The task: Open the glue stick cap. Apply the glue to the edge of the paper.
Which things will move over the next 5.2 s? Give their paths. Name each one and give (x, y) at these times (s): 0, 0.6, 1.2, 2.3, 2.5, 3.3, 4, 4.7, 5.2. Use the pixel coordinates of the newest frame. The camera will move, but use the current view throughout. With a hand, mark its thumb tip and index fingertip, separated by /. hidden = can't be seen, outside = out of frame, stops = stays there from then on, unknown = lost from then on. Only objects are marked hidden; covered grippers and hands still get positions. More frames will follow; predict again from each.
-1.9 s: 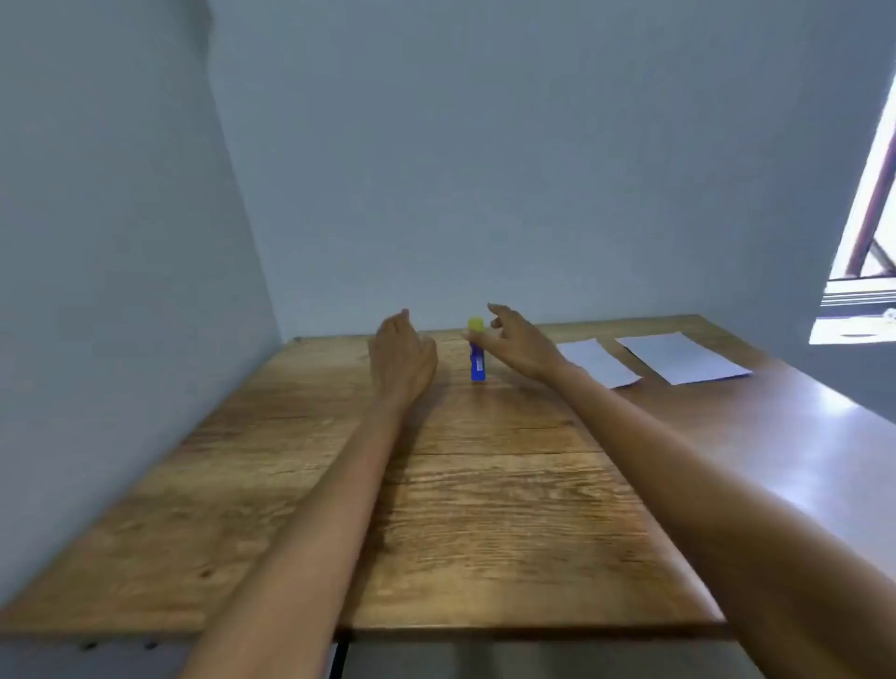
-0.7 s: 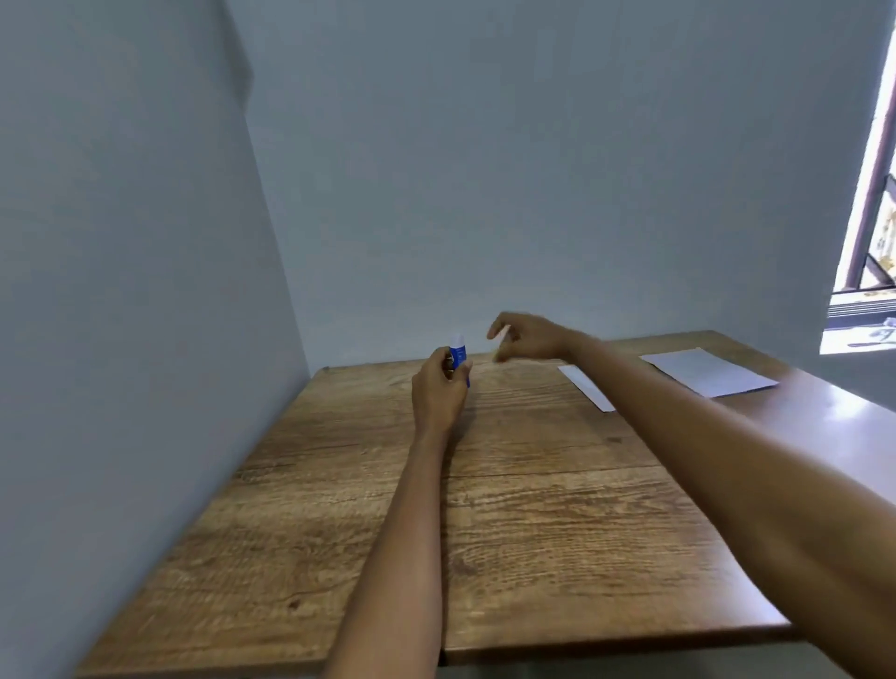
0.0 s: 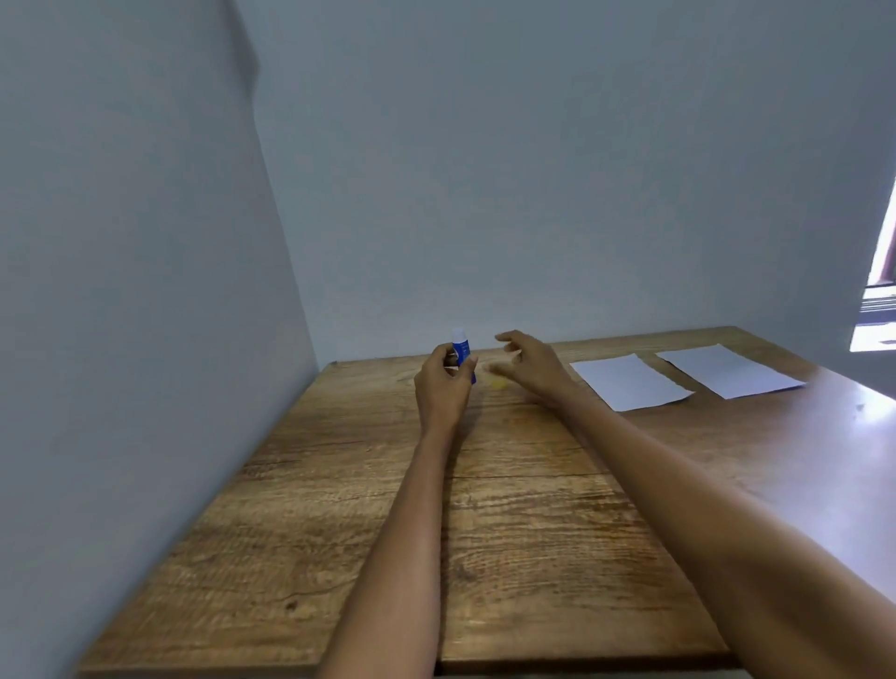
blue glue stick: (463, 356) (455, 335) (485, 336) (454, 335) (472, 336) (473, 328) (459, 328) (467, 333) (457, 332)
left hand: (472, 354)/(465, 352) (467, 328)/(464, 335) (499, 331)/(496, 328) (465, 327)/(460, 325) (483, 331)/(477, 327) (484, 328)/(480, 314) (471, 320)/(467, 314) (484, 326)/(477, 321) (469, 325)/(465, 321)
right hand: (487, 364)/(497, 342) (471, 349)/(447, 352) (492, 339)/(473, 367) (473, 339)/(436, 353) (486, 336)/(472, 374) (485, 333)/(452, 336) (476, 337)/(449, 338) (486, 329)/(471, 372) (476, 338)/(448, 361)

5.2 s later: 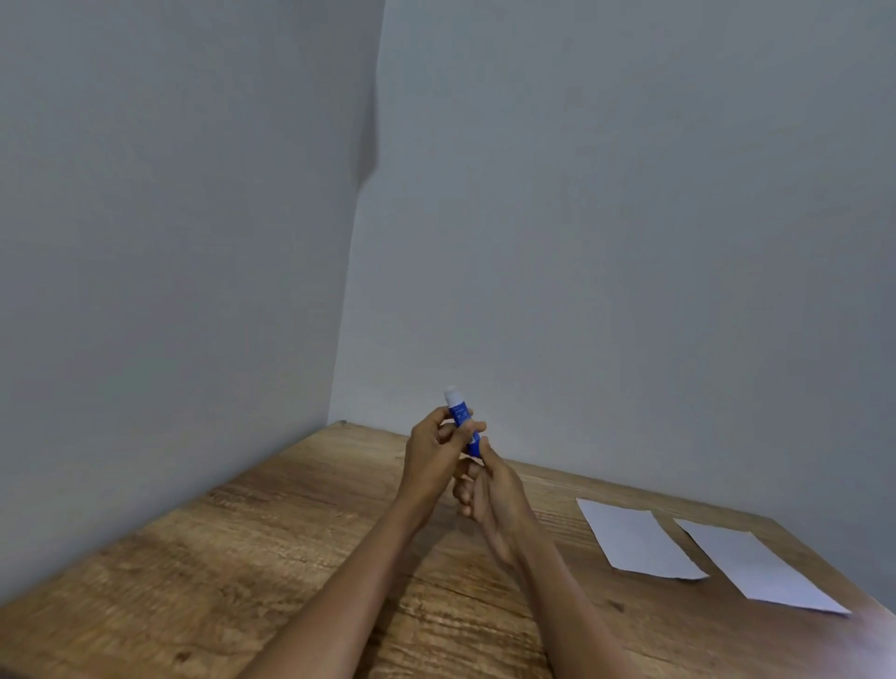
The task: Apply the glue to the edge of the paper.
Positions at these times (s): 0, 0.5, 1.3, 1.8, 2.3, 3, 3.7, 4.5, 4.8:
blue glue stick: (465, 423) (470, 424) (519, 427) (676, 459) (661, 489) (647, 486) (630, 508) (626, 523) (629, 513)
white paper sheet: (637, 539) (637, 539) (637, 539) (637, 539) (637, 539) (632, 537) (569, 578) (548, 612) (531, 617)
left hand: (477, 418)/(474, 412) (477, 420)/(477, 415) (503, 439)/(514, 443) (593, 498)/(572, 487) (568, 497)/(561, 486) (583, 488)/(569, 488) (501, 525)/(501, 499) (472, 593)/(466, 594) (443, 585)/(442, 554)
right hand: (481, 434)/(447, 448) (488, 433)/(458, 460) (529, 435)/(514, 433) (690, 464)/(675, 466) (658, 483)/(656, 487) (636, 487)/(647, 485) (621, 518)/(637, 509) (615, 537)/(631, 523) (616, 529)/(636, 520)

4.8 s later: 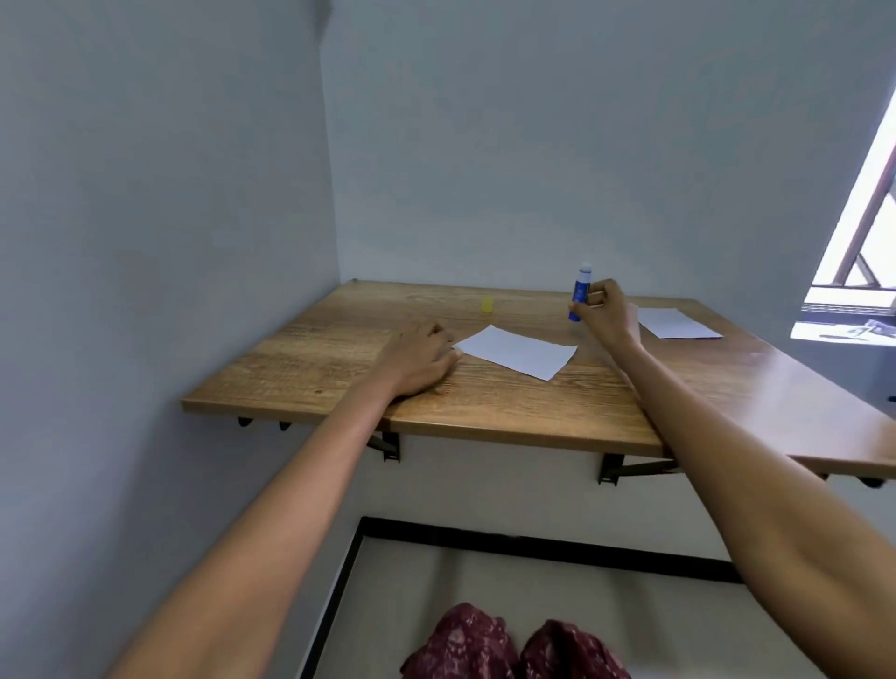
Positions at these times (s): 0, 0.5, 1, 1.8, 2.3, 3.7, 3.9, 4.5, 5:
blue glue stick: (580, 293) (497, 290) (491, 287) (457, 306) (459, 307) (495, 299) (502, 296) (525, 285) (511, 291)
left hand: (459, 347)/(455, 336) (443, 346)/(449, 345) (439, 337)/(447, 329) (434, 337)/(445, 337) (437, 339)/(449, 335) (437, 334)/(449, 339) (437, 336)/(448, 340) (505, 336)/(500, 329) (513, 338)/(506, 323)
right hand: (571, 305)/(585, 296) (495, 284)/(496, 286) (489, 273)/(489, 284) (444, 294)/(458, 304) (447, 294)/(461, 304) (486, 285)/(498, 295) (494, 281)/(504, 290) (524, 270)/(531, 286) (501, 276)/(511, 279)

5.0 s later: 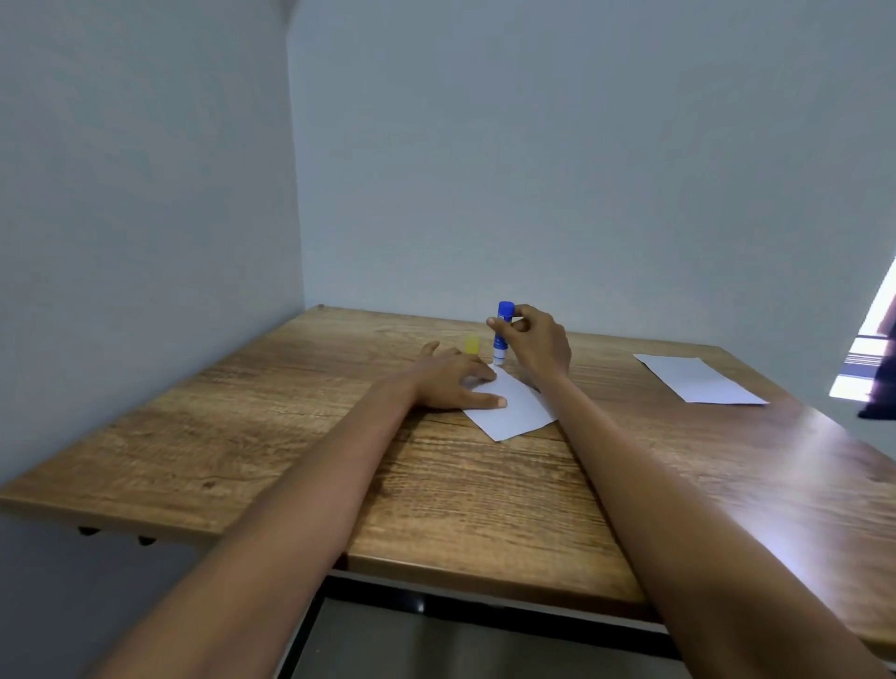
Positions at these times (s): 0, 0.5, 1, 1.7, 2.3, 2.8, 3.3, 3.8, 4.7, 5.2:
blue glue stick: (503, 333) (501, 340) (514, 346) (536, 362) (571, 357) (563, 350) (536, 342) (533, 347) (542, 371) (537, 367)
white paper sheet: (507, 403) (506, 405) (505, 402) (501, 403) (499, 408) (486, 405) (485, 393) (484, 395) (472, 396) (471, 395)
left hand: (502, 397)/(494, 373) (503, 399)/(494, 376) (499, 397)/(486, 375) (493, 398)/(475, 377) (494, 400)/(460, 384) (520, 410)/(525, 397) (525, 392)/(520, 383) (517, 399)/(514, 391) (506, 397)/(497, 394) (503, 396)/(494, 394)
right hand: (490, 314)/(502, 318) (485, 319)/(499, 325) (498, 328)/(514, 330) (520, 340)/(530, 349) (562, 332)/(569, 348) (553, 325)/(562, 340) (523, 320)/(536, 325) (516, 325)/(531, 333) (524, 346)/(545, 374) (519, 344)/(540, 371)

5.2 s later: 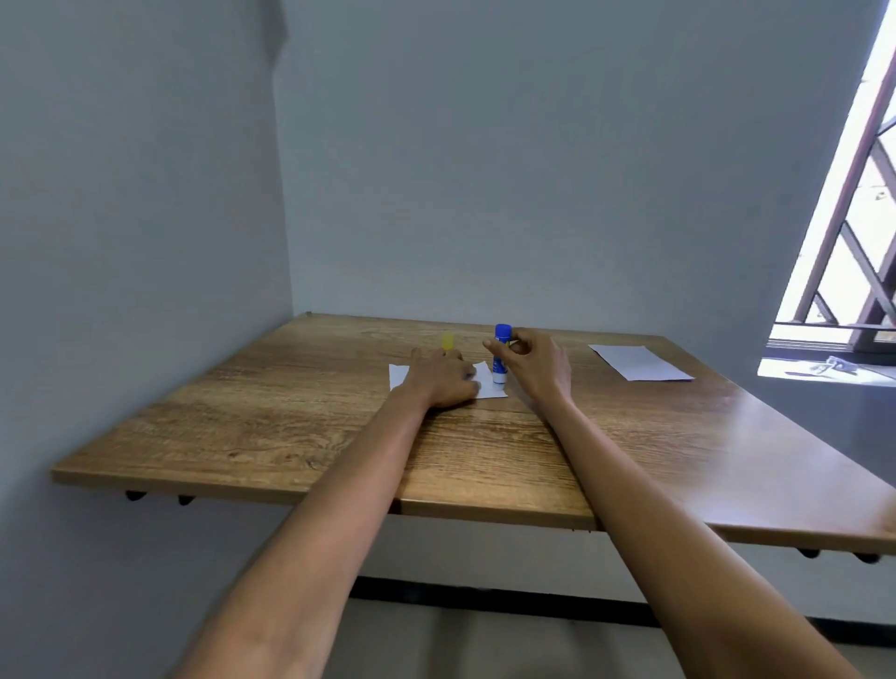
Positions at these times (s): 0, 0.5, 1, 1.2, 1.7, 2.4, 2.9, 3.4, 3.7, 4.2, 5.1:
blue glue stick: (501, 354) (505, 356) (530, 347) (534, 342) (535, 341) (533, 336) (531, 338) (529, 342) (532, 346) (542, 361) (570, 369)
white paper sheet: (447, 381) (448, 380) (470, 393) (466, 382) (490, 394) (514, 393) stops
left hand: (474, 381)/(467, 381) (474, 382)/(469, 379) (477, 358)/(464, 360) (461, 367)/(470, 355) (508, 392)/(500, 375) (532, 376)/(506, 364) (534, 390)/(511, 366) (522, 388)/(513, 369) (525, 388)/(512, 369) (524, 385)/(510, 373) (524, 385)/(513, 386)
right hand: (485, 336)/(504, 358) (492, 336)/(510, 360) (522, 323)/(539, 352) (524, 321)/(537, 349) (526, 318)/(538, 346) (520, 318)/(534, 337) (515, 322)/(534, 342) (515, 325)/(531, 344) (517, 329)/(534, 349) (525, 340)/(545, 365) (553, 345)/(569, 376)

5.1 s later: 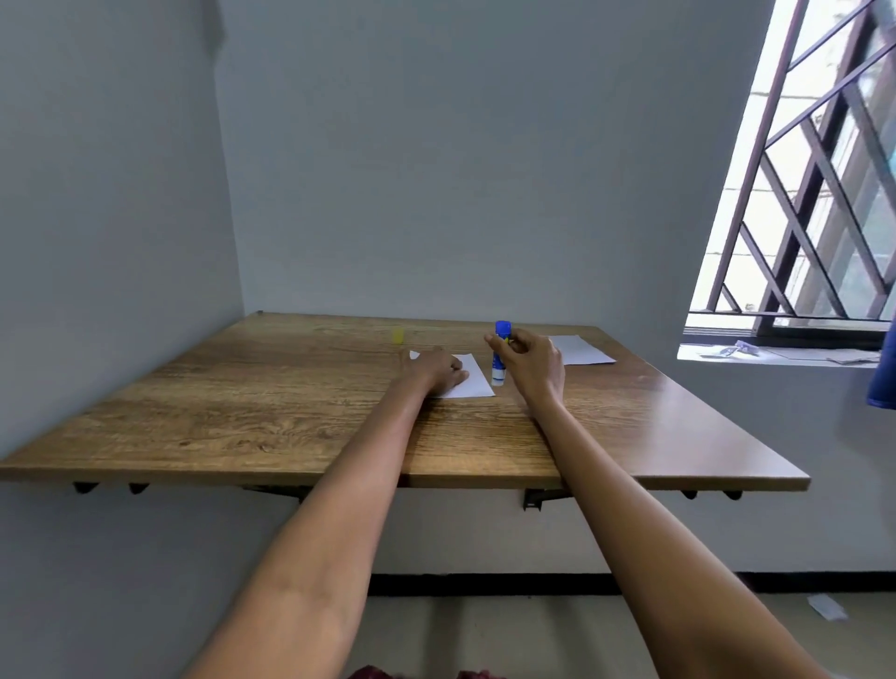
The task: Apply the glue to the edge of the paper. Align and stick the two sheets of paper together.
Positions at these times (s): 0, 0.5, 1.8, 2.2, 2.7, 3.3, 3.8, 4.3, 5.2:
blue glue stick: (501, 353) (492, 358) (486, 350) (500, 340) (474, 314) (457, 325) stops
left hand: (465, 371)/(457, 373) (465, 370)/(456, 373) (464, 369)/(456, 374) (465, 364)/(458, 370) (458, 309)/(466, 315) (447, 299)/(462, 314) (449, 291)/(454, 286) (549, 315)/(554, 322) (551, 324)/(538, 323)
right hand: (487, 332)/(502, 360) (475, 336)/(500, 366) (472, 331)/(488, 357) (490, 319)/(505, 346) (474, 318)/(476, 314) (447, 329)/(452, 326) (482, 328)/(480, 303) (577, 344)/(602, 343) (580, 351)/(598, 337)

